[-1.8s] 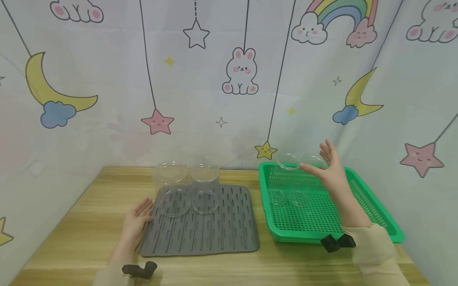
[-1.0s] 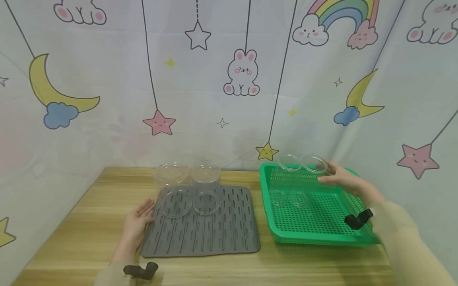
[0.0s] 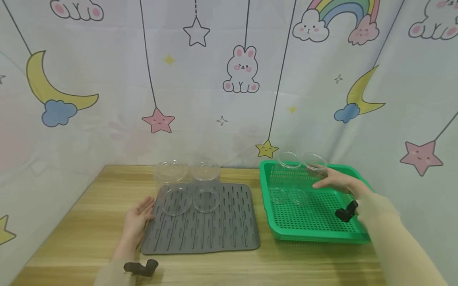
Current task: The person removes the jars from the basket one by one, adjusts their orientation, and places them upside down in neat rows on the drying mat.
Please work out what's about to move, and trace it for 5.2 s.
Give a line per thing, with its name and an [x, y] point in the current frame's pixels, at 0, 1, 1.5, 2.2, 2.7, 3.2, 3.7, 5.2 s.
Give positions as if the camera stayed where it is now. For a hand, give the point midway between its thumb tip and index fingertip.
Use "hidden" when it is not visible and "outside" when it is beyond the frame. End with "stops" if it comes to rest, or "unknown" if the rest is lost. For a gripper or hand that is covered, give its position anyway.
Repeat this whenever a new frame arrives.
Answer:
tall clear plastic jar: [307, 180] [311, 178] [314, 175] [326, 161] [318, 153] [289, 155] [267, 173] [253, 188]
left hand: [149, 205] [149, 203] [149, 202] [136, 186] [137, 168] [175, 165] [210, 172] [222, 185]
right hand: [305, 174] [307, 172] [309, 168] [317, 153] [311, 149] [286, 153] [252, 174] [235, 188]

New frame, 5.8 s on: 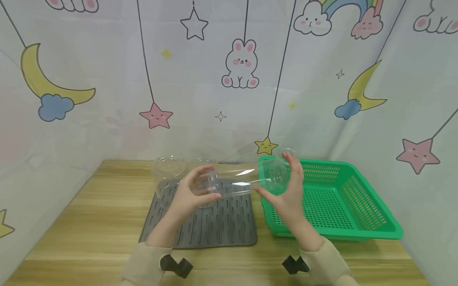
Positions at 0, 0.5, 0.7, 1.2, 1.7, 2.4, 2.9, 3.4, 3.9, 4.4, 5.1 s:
tall clear plastic jar: [249, 178] [247, 174] [249, 174] [252, 177] [252, 177] [254, 176] [256, 169] [249, 165] [239, 169] [237, 172] [236, 173]
left hand: [213, 179] [211, 177] [213, 177] [216, 178] [215, 180] [184, 176] [140, 172] [137, 183] [141, 194] [145, 199] unknown
right hand: [265, 168] [278, 164] [271, 165] [268, 167] [268, 167] [267, 161] [262, 155] [250, 151] [238, 157] [232, 160] [230, 162]

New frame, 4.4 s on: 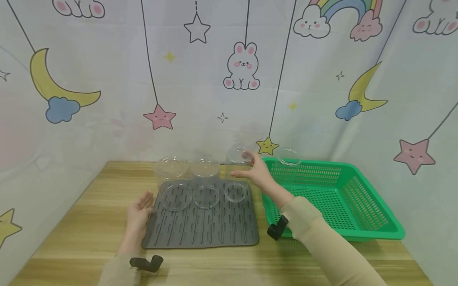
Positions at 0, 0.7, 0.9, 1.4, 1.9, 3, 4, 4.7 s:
right hand: [234, 161] [232, 162] [232, 163] [232, 163] [233, 162] [283, 143] [290, 159] [279, 164]

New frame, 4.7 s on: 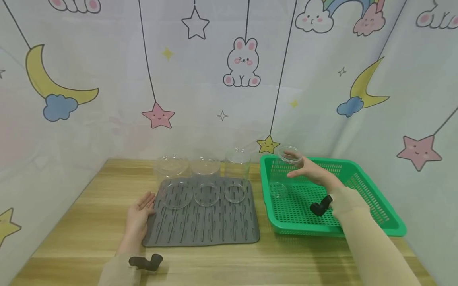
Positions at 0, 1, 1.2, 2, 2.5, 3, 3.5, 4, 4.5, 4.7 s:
tall clear plastic jar: [284, 172] [285, 172] [287, 171] [293, 159] [293, 153] [272, 160] [255, 184] [249, 187] stops
right hand: [280, 163] [281, 163] [283, 160] [289, 148] [284, 143] [261, 159] [233, 179] [223, 188] [221, 191] [220, 191]

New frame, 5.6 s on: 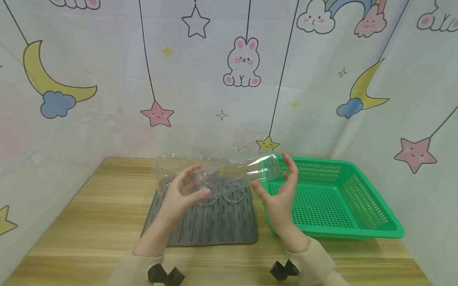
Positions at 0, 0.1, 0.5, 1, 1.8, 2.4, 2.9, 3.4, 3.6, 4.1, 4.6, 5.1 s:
tall clear plastic jar: [238, 172] [237, 172] [237, 172] [241, 174] [239, 177] [224, 180] [199, 188] [176, 199] [173, 204] [167, 207] [158, 208] [156, 208]
left hand: [202, 177] [202, 176] [201, 177] [205, 179] [200, 182] [166, 177] [142, 186] [143, 193] [142, 195] [148, 199] [149, 199] [152, 199]
right hand: [263, 166] [271, 163] [267, 165] [262, 166] [259, 167] [244, 166] [212, 171] [181, 184] [175, 187] [165, 193] [156, 192] [154, 193]

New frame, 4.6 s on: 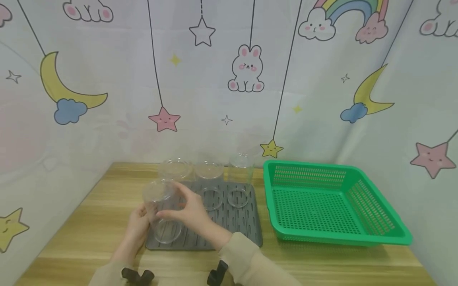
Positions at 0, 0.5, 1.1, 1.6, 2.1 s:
left hand: [155, 202] [158, 201] [157, 201] [157, 209] [143, 197]
right hand: [162, 195] [160, 195] [162, 193] [175, 192] [199, 192]

